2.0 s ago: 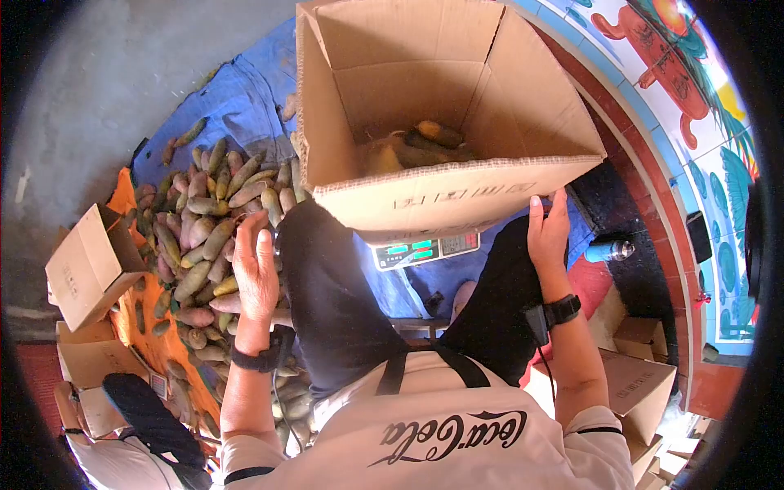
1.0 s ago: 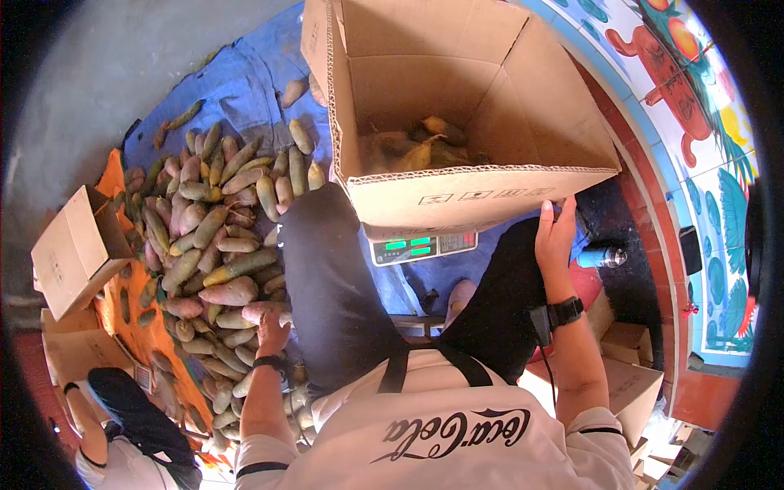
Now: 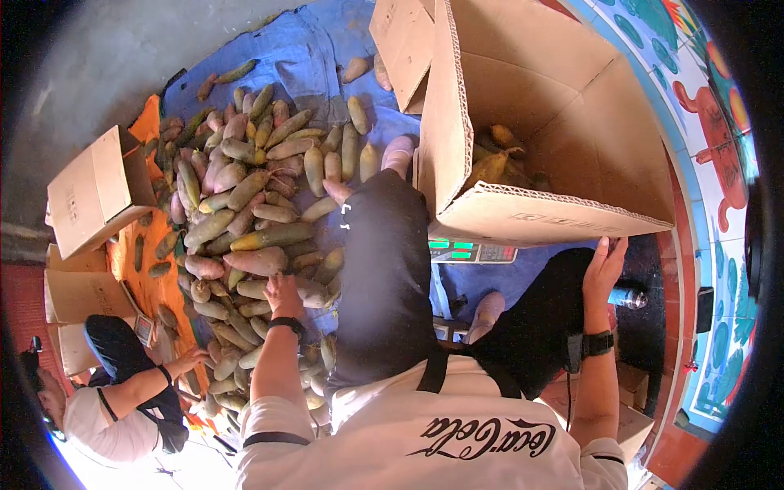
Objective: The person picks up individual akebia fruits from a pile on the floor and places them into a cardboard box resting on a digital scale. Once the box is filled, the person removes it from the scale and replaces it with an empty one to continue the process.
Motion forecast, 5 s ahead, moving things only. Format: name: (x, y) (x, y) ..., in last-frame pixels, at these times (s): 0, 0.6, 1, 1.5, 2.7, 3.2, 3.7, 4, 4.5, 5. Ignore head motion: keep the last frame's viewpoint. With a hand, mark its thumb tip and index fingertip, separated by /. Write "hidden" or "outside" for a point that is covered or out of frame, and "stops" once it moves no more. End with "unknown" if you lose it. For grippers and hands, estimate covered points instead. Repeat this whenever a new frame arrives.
green-yellow akebia fruit: (328, 266) (328, 266) (328, 266) hidden (300, 266) (304, 152) (553, 163) hidden hidden hidden
pale purple akebia fruit: (304, 292) (311, 316) (314, 327) stops
left hand: (295, 296)/(291, 276) (302, 324)/(291, 306) (320, 305)/(312, 291) (341, 271)/(338, 250) (312, 272)/(300, 258) (298, 195)/(268, 153) (524, 194)/(562, 145) (527, 197)/(510, 131) (352, 198)/(350, 191) (320, 258)/(320, 253)

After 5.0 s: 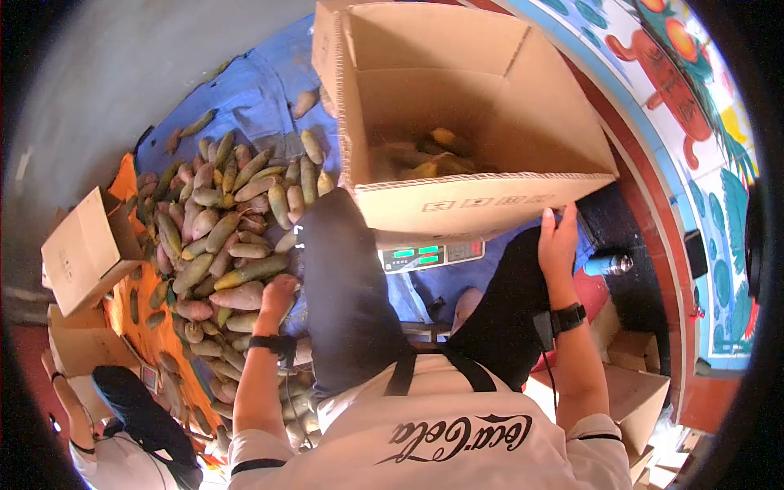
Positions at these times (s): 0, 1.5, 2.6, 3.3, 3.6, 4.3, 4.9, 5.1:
left hand: (294, 284)/(293, 280) (298, 294)/(286, 286) (347, 287)/(329, 274) (303, 278)/(294, 254) (310, 281)/(307, 270) (275, 219)/(271, 210) (348, 88)/(335, 101) (365, 85)/(334, 102)
right hand: (550, 210)/(564, 194) (560, 219)/(573, 205) (557, 230)/(573, 217) (555, 213)/(572, 200) (551, 211)/(567, 194) (566, 210)/(573, 193) (614, 131)/(598, 134) (593, 122)/(589, 131)

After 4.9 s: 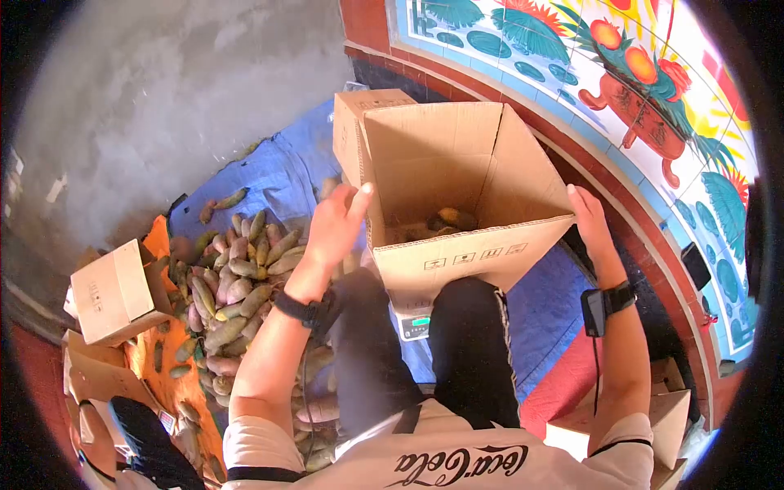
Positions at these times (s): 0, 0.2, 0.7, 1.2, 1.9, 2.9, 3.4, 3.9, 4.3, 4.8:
open cardboard box with many fruits: (459, 202) (459, 201) (447, 202) (511, 219) (605, 338) (604, 368) stops
open cardboard box, mostly empty: (662, 423) (662, 423) (662, 423) (662, 423) (662, 423) (655, 454) (651, 446) hidden (699, 231) (495, 187)
left hand: (369, 189)/(359, 196) (380, 184)/(358, 196) (347, 201)/(343, 208) (426, 178)/(419, 184) (579, 295)/(566, 294) (437, 239)/(428, 247) (417, 264)/(407, 262) (409, 270)/(401, 264) (390, 277)/(379, 273) (364, 280)/(358, 265)
right hand: (576, 185)/(566, 191) (560, 182)/(560, 190) (551, 196)/(558, 203) (619, 269)/(618, 276) (668, 373)/(668, 379) (664, 414)/(669, 421) (668, 443)/(671, 444) unknown

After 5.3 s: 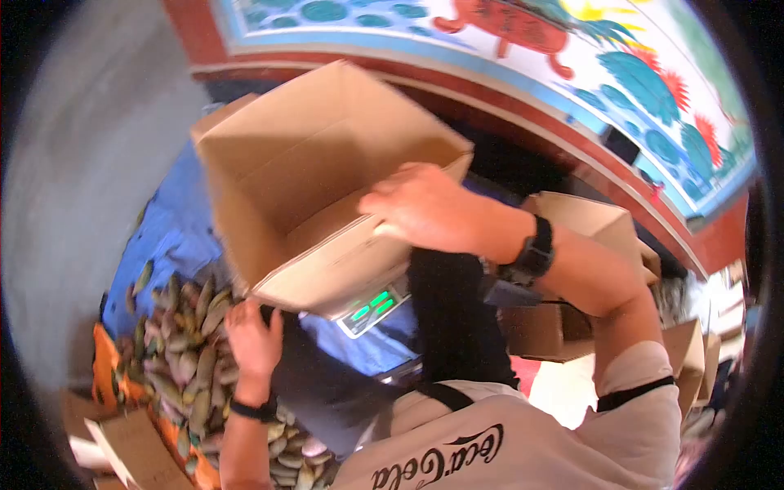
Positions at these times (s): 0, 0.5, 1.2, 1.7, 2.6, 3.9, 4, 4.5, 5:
open cardboard box with many fruits: (570, 276) (559, 278) (547, 281) (559, 318) (612, 311) (629, 338) stops
left hand: (274, 313)/(257, 302) (270, 315)/(256, 299) (285, 300)/(260, 293) (288, 303)/(263, 292) (287, 307)/(269, 294) (267, 310)/(254, 296) (268, 309)/(255, 297) (275, 311)/(263, 297) (284, 314)/(269, 303)
right hand: (382, 229)/(373, 211) (579, 190)/(582, 179) (586, 224)/(594, 222) (622, 259)/(628, 256) (672, 327)/(673, 333) (595, 240)/(598, 241) (582, 240)/(587, 240) (526, 212)/(528, 212) (450, 209)/(445, 193)

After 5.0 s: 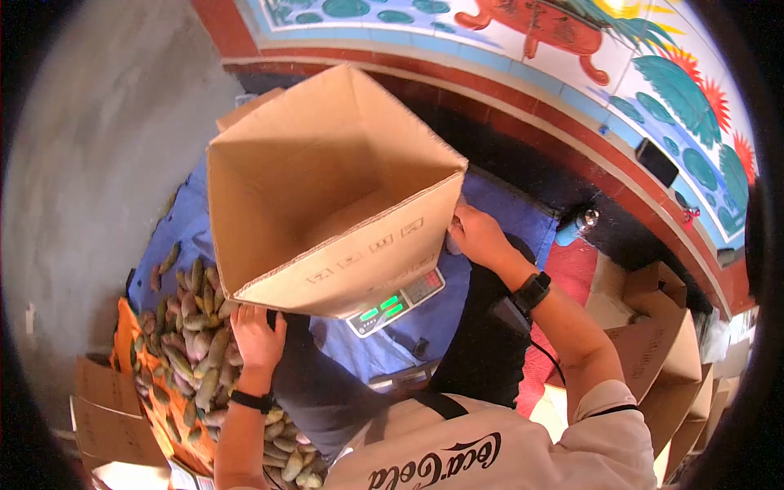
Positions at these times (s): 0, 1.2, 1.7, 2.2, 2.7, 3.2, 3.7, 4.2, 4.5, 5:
large pink akebia fruit: hidden (246, 397) (246, 397) (246, 397) (246, 397) (246, 397) (257, 398) (265, 403) (274, 393) (193, 339)
left hand: (278, 315)/(265, 304) (290, 325)/(279, 299) (245, 336)/(233, 325) (280, 418)/(272, 418) (261, 412)/(245, 410) (244, 396)/(232, 396) (259, 414)/(252, 410) (277, 405)/(273, 411) (286, 404)/(279, 409) (214, 367)/(210, 364)
right hand: (454, 225)/(451, 208) (459, 216)/(453, 210) (471, 204)/(462, 192) (482, 193)/(476, 187) (477, 194)/(473, 191) (489, 192)/(490, 188) (479, 195)/(480, 197) (471, 205)/(467, 197) stops

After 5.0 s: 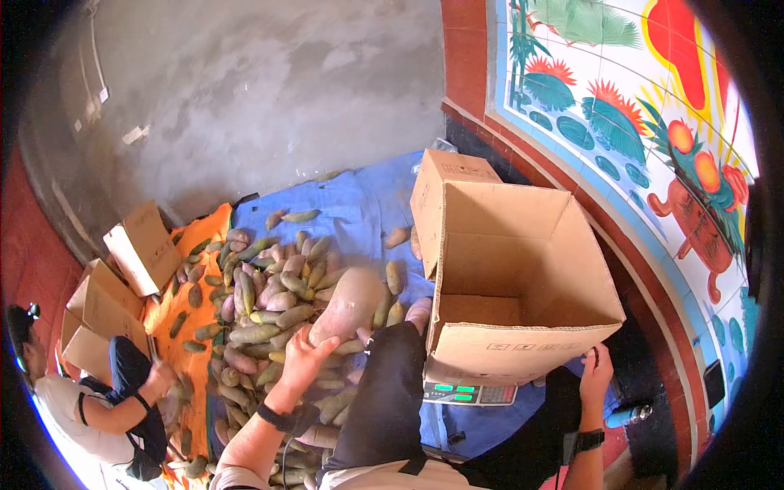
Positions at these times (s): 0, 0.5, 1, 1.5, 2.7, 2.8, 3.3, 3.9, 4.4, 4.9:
open cardboard box, mostly empty: (517, 284) (517, 284) (517, 284) (517, 284) (503, 281) (504, 281) (502, 277) (504, 273) (509, 282) (509, 282)
large pink akebia fruit: (345, 309) (463, 266) (502, 290) (515, 300) (534, 288) (534, 294) (501, 335) (494, 317) stops
left hand: (338, 341)/(326, 334) (439, 309)/(418, 272) (483, 310)/(468, 280) (498, 310)/(488, 279) (531, 284)/(530, 258) (534, 290)/(532, 266) (507, 317)/(503, 308) (513, 279)/(521, 260) (337, 345)/(334, 328) (307, 436)/(301, 430)
right hand: (594, 351)/(593, 344) (594, 355)/(599, 344) (593, 354)/(600, 341) (602, 346)/(627, 319) (607, 329)/(608, 324) (607, 330)/(609, 324) (605, 329)/(608, 322) (610, 320)/(609, 313) (614, 324)/(619, 302) (613, 327)/(621, 305)

